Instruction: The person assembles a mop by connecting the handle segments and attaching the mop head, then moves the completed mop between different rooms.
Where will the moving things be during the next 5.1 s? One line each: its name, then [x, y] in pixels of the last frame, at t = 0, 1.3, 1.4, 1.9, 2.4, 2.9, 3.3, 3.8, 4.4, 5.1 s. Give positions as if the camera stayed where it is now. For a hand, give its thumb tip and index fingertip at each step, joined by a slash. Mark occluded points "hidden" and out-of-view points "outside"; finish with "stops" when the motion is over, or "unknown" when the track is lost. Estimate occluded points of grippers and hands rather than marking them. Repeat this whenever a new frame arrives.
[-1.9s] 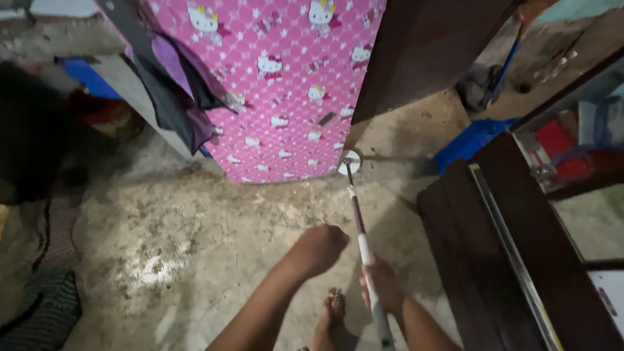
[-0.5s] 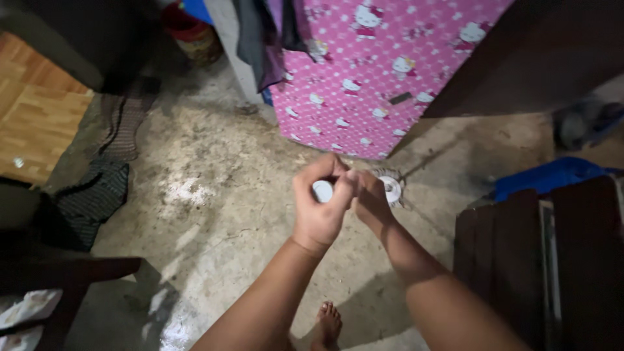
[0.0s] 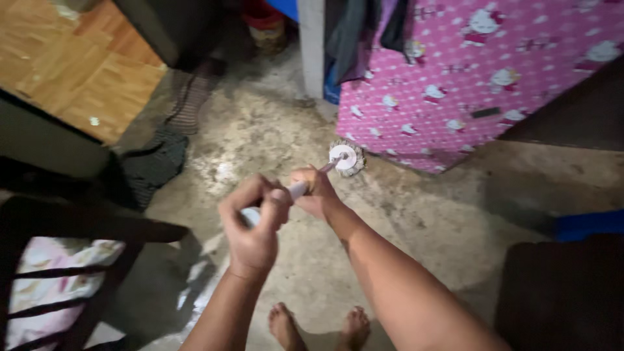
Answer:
spin mop with white round head: [312, 178] [105, 236] [122, 257] outside outside outside outside outside outside outside
left hand: [279, 190]/[275, 211] outside outside [253, 348]/outside outside outside outside outside outside outside
right hand: [286, 194]/[299, 192] [124, 236]/[133, 230] [140, 252]/[146, 246] [327, 334]/[336, 335] [114, 323]/[125, 315] [106, 346]/[118, 345] outside outside outside outside

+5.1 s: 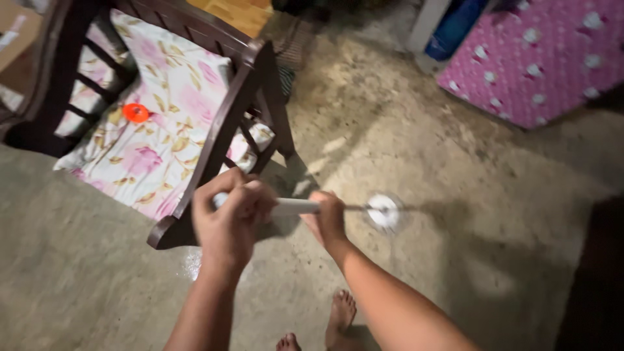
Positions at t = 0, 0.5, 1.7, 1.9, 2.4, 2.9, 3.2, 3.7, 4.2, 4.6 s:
spin mop with white round head: [314, 207] [292, 145] [345, 22] [356, 8] outside outside outside outside outside outside
left hand: [252, 190]/[242, 208] [257, 137]/[255, 161] outside outside outside outside outside outside outside outside
right hand: [302, 208]/[312, 212] [287, 161]/[288, 155] [340, 52]/[339, 57] [346, 37]/[346, 42] [348, 20]/[349, 22] outside outside outside outside outside

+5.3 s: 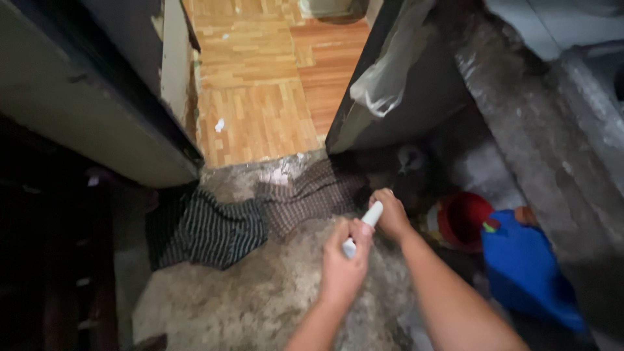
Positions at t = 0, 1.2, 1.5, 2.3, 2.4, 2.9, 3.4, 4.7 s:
spin mop with white round head: [377, 207] [293, 320] [316, 275] [353, 217] [326, 235] [245, 294] [208, 281] outside
left hand: [365, 227]/[365, 238] outside [267, 318]/[266, 338] [319, 232]/[325, 237] [272, 254]/[282, 265] outside unknown
right hand: [373, 212]/[374, 208] [299, 298]/[298, 300] [314, 265]/[318, 262] [351, 219]/[351, 216] [325, 234]/[323, 229] [274, 267]/[267, 262] [262, 244]/[260, 233] outside

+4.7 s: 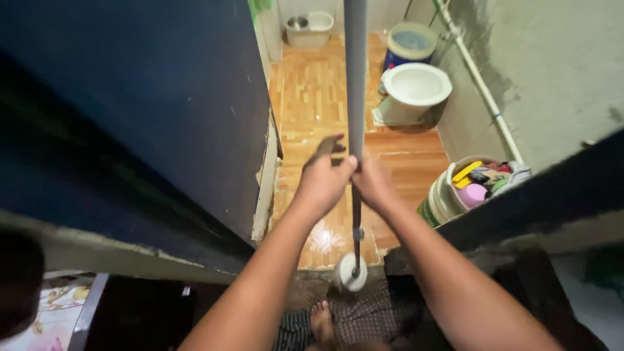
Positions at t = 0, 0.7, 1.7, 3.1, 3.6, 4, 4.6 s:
spin mop with white round head: [356, 166] [348, 56] outside outside outside outside outside
left hand: [353, 164]/[340, 139] [350, 87]/[339, 77] outside outside outside outside outside
right hand: [346, 166]/[347, 158] [337, 26]/[355, 21] [352, 74]/[348, 61] outside outside outside outside

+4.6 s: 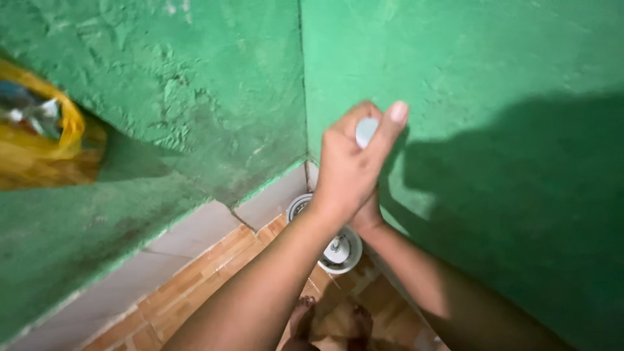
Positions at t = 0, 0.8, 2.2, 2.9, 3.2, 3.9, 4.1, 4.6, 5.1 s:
spin mop with white round head: [351, 195] [330, 181] [326, 191] [331, 224] [336, 237] [330, 216] [335, 213] [339, 233] [334, 241]
left hand: [400, 114]/[387, 140] [343, 133]/[337, 149] [345, 187]/[338, 177] [336, 227]/[319, 213] [328, 241]/[313, 226] [345, 176]/[322, 162] [344, 191]/[336, 176] [340, 232]/[338, 219] [341, 257]/[329, 229]
right hand: [339, 172]/[337, 157] [352, 233]/[349, 230] [260, 147]/[297, 170] [313, 184]/[327, 208] [333, 202]/[346, 219] [280, 124]/[314, 158] [305, 138]/[329, 171] [318, 205]/[338, 220] [319, 206]/[336, 218]

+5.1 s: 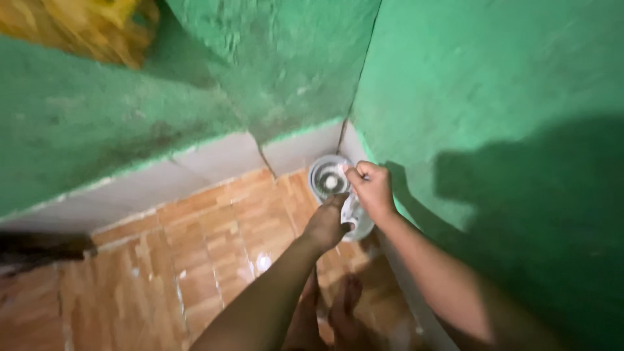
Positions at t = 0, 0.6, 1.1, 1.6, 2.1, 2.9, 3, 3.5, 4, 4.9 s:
spin mop with white round head: [350, 207] [378, 155] [374, 178] [354, 218] [389, 152] [376, 186] [374, 192] [367, 176] [364, 127] [366, 190]
left hand: [352, 225]/[348, 195] [415, 105]/[418, 88] [399, 155]/[395, 137] [368, 216]/[368, 200] [422, 114]/[423, 97] [397, 166]/[393, 142] [389, 172]/[390, 158] [371, 170]/[370, 157] outside [378, 188]/[383, 170]
right hand: [346, 167]/[360, 184] [352, 37]/[385, 67] [364, 125]/[378, 140] [342, 203]/[354, 205] [392, 41]/[422, 48] [363, 143]/[376, 143] [362, 154]/[375, 155] [365, 190]/[369, 169] [349, 156]/[354, 149] [366, 245]/[377, 229]

